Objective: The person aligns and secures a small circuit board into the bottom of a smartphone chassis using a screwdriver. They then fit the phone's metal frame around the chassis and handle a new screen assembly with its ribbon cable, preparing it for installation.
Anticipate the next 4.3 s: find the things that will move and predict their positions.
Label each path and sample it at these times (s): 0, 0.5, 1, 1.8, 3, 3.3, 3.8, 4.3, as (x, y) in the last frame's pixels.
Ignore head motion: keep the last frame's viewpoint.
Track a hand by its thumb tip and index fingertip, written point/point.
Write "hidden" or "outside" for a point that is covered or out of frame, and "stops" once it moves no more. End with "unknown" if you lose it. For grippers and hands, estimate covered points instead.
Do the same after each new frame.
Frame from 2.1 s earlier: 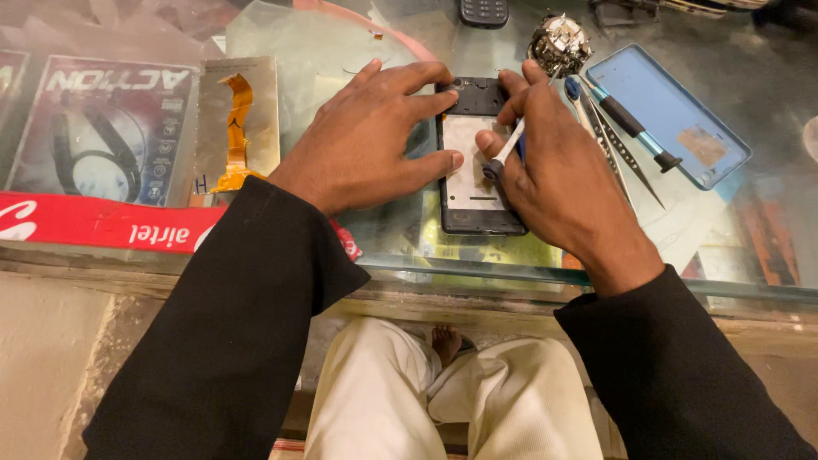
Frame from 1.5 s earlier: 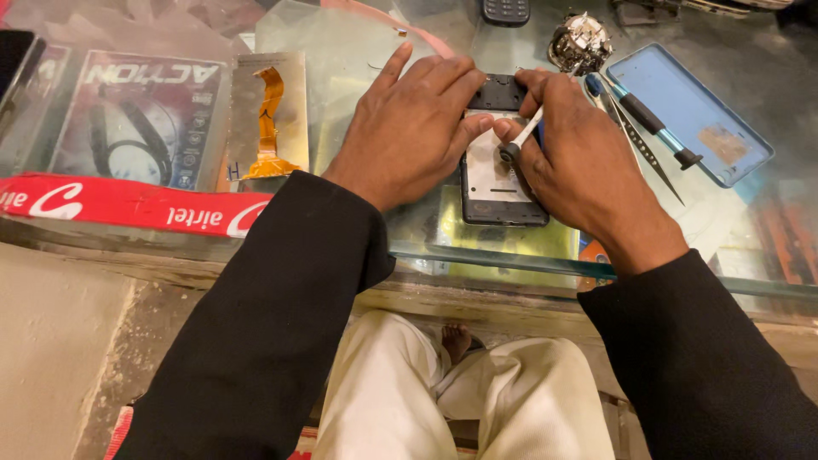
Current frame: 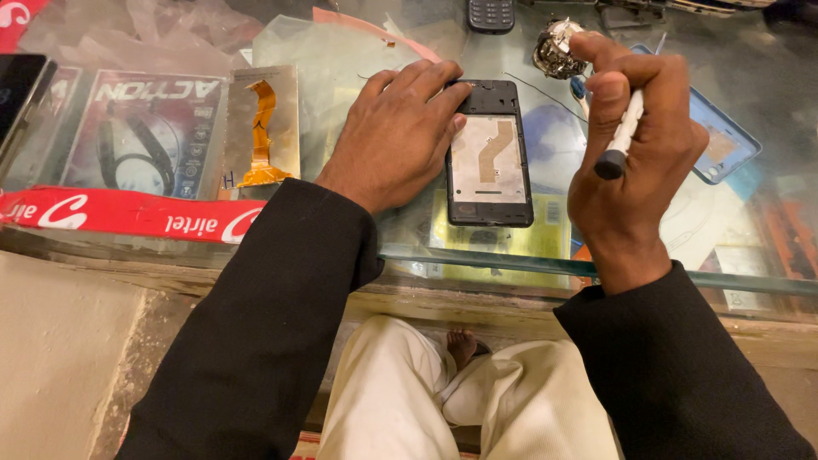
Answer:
white precision screwdriver with black cap: (630, 119) (627, 129) (614, 131) (599, 144) (574, 157) (570, 168) (567, 175) (566, 179)
phone screen panel with orange ribbon cable: (262, 129) (262, 129) (260, 123) (344, 75) (507, 99) (511, 105) (524, 113) (527, 118)
shiny metal screen backing plate: (267, 130) (267, 130) (265, 123) hidden hidden (508, 106) (520, 105) (519, 107)
left hand: (458, 121)/(462, 88) (458, 123)/(462, 90) (289, 163)/(255, 133) (343, 164)/(297, 85) (466, 219)/(472, 125) (493, 252)/(490, 136) (484, 252)/(492, 162) (483, 256)/(495, 164)
right hand: (612, 79)/(602, 91) (586, 102)/(555, 107) (566, 106)/(539, 123) (559, 109)/(557, 139) (502, 170)/(538, 67) (499, 206)/(532, 79) (499, 203)/(527, 75) (504, 208)/(509, 91)

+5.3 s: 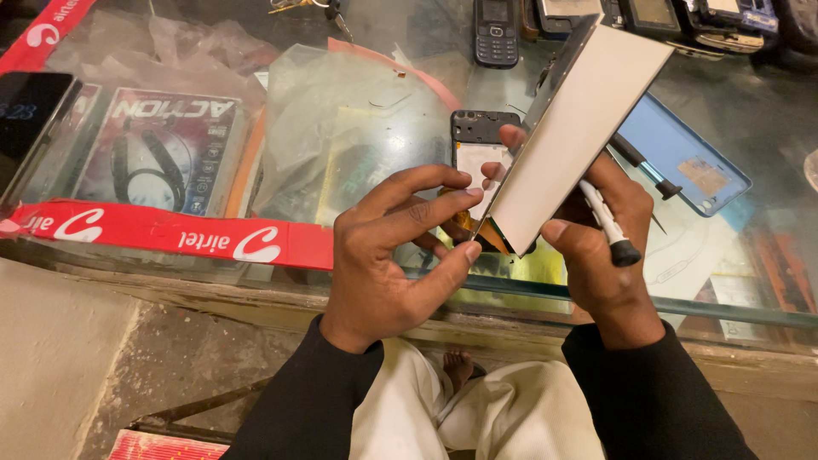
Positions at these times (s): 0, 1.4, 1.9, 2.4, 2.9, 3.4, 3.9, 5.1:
white precision screwdriver with black cap: (598, 207) (641, 176) (640, 172) (639, 177) (619, 195) (607, 210) (599, 216) (599, 221)
phone screen panel with orange ribbon cable: (578, 134) (571, 97) (576, 97) (566, 103) (534, 110) (505, 142) (501, 148) (497, 151)
shiny metal screen backing plate: (534, 121) (429, 128) (346, 178) (358, 187) (349, 191) stops
left hand: (465, 245)/(478, 194) (411, 184)/(409, 171) (331, 251)/(343, 220) (338, 255)/(331, 213) (561, 191)/(487, 105) (503, 191)/(491, 133) (499, 202)/(488, 138) (499, 210)/(485, 167)
right hand: (552, 230)/(531, 142) (595, 165)/(594, 99) (598, 163)/(598, 98) (595, 167)/(592, 101) (558, 187)/(567, 114) (525, 221)/(537, 151) (513, 228)/(525, 155) (515, 229)/(526, 164)

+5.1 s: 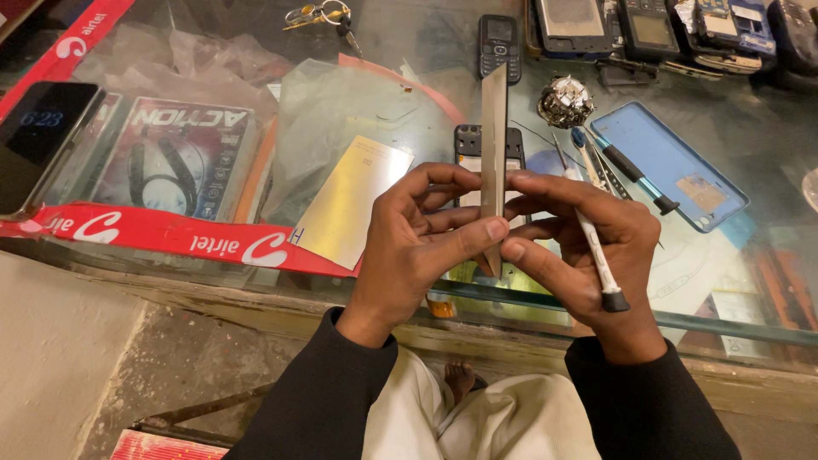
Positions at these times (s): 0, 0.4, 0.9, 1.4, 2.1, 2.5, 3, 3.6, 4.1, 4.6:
white precision screwdriver with black cap: (589, 236) (587, 239) (585, 238) (584, 239) (585, 241) (611, 237) (606, 229) stops
phone screen panel with orange ribbon cable: (493, 167) (493, 170) (493, 172) (489, 173) (484, 177) (509, 157) (513, 141) (512, 139) (502, 153) (502, 163)
left hand: (493, 223)/(482, 182) (490, 228)/(483, 187) (486, 224)/(482, 186) (480, 216)/(479, 183) (470, 218)/(474, 183) (476, 222)/(480, 182) (489, 251)/(474, 164) (475, 261)/(483, 182) (477, 241)/(473, 187) (482, 231)/(480, 189)
right hand: (510, 242)/(521, 180) (506, 254)/(518, 180) (505, 252)/(516, 179) (500, 256)/(511, 181) (501, 256)/(513, 180) (554, 228)/(553, 172) (529, 224)/(546, 155) (531, 220)/(564, 133) (550, 224)/(539, 184) (549, 224)/(537, 184)

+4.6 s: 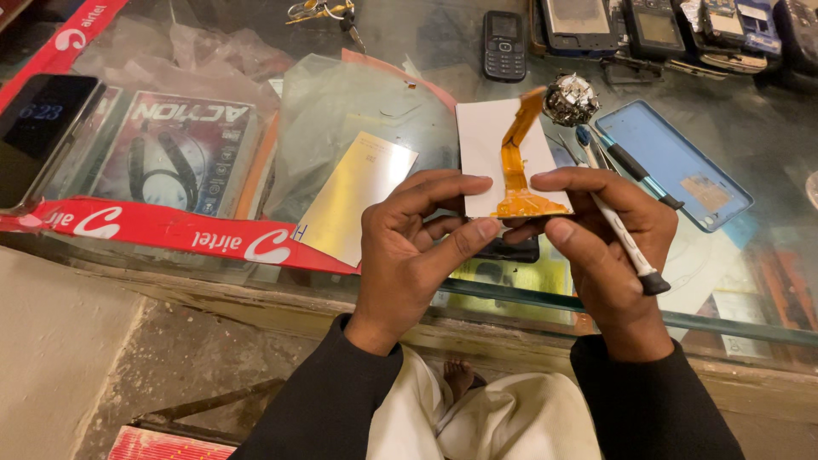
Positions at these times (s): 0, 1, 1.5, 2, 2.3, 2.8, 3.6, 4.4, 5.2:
white precision screwdriver with black cap: (617, 227) (602, 230) (596, 237) (641, 223) (608, 243) (623, 248) (653, 261) (660, 238) (649, 228)
phone screen panel with orange ribbon cable: (510, 158) (511, 147) (513, 167) (510, 156) (502, 211) (513, 232) (536, 238) (568, 191) (553, 192)
left hand: (490, 228)/(488, 186) (507, 229)/(486, 178) (510, 169)/(494, 153) (480, 101)/(465, 71) (474, 152)/(476, 123) (449, 189)/(458, 163) (467, 229)/(453, 216) (479, 266)/(471, 260) (473, 260)/(455, 272)
right hand: (557, 221)/(545, 181) (525, 209)/(537, 175) (548, 184)/(538, 149) (554, 207)/(609, 137) (527, 240)/(547, 164) (539, 263)/(550, 187) (569, 263)/(590, 216) (599, 230)/(585, 229) (587, 212)/(578, 214)

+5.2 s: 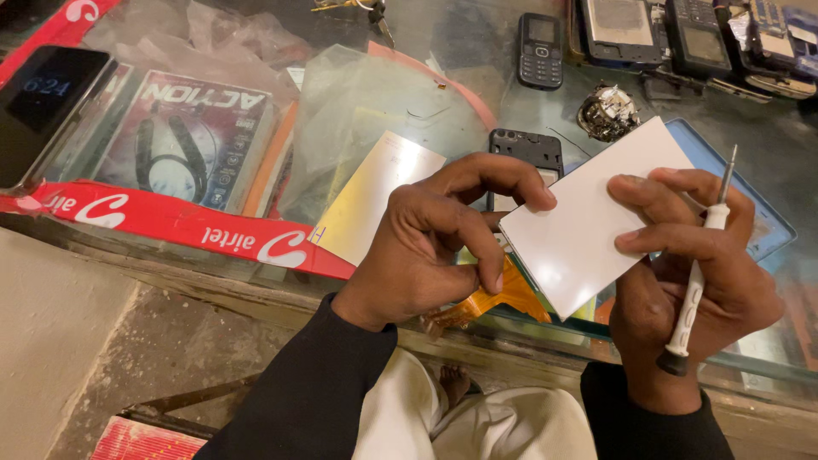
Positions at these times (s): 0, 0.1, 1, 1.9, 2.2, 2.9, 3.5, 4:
white precision screwdriver with black cap: (702, 262) (700, 261) (762, 259) (739, 246) (737, 246) (732, 233) (734, 240) (745, 254)
phone screen panel with orange ribbon cable: (598, 215) (599, 216) (599, 209) (589, 196) (585, 198) (585, 198) (585, 202) (597, 211)
left hand: (503, 279)/(487, 292) (501, 276)/(488, 293) (500, 192)/(477, 191) (477, 177)/(486, 173) (458, 172)/(476, 169) (414, 158)/(462, 172) (486, 192)/(485, 181) (492, 190)/(485, 191)
right hand: (630, 237)/(622, 240) (628, 239)/(623, 244) (651, 217)/(716, 214) (649, 217)/(719, 245) (646, 217)/(717, 239) (644, 215)/(710, 239) (648, 217)/(712, 245) (651, 221)/(718, 249)

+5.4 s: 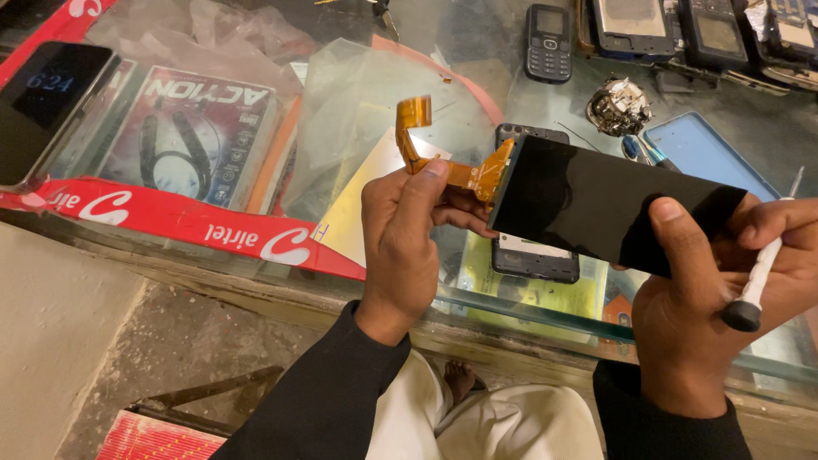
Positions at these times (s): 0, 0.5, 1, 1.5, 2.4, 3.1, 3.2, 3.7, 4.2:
white precision screwdriver with black cap: (767, 258) (771, 258) (768, 259) (795, 289) (683, 373) (779, 84) (781, 84) (788, 99) (790, 121)
phone screen panel with orange ribbon cable: (611, 207) (614, 210) (550, 158) (381, 191) (385, 219) stops
left hand: (430, 162)/(480, 185) (449, 179)/(490, 184) (427, 184)/(410, 156) (306, 284)/(337, 232) (575, 159)/(572, 132) (507, 190)/(556, 108) (501, 193)/(551, 116) (498, 175)/(523, 124) (495, 172)/(518, 124)
right hand: (670, 218)/(737, 249) (673, 219)/(739, 247) (713, 220)/(735, 239) (773, 249)/(719, 238) (657, 373)/(661, 341) outside/(796, 107) outside/(799, 108) outside/(812, 116) (772, 122)/(760, 132)

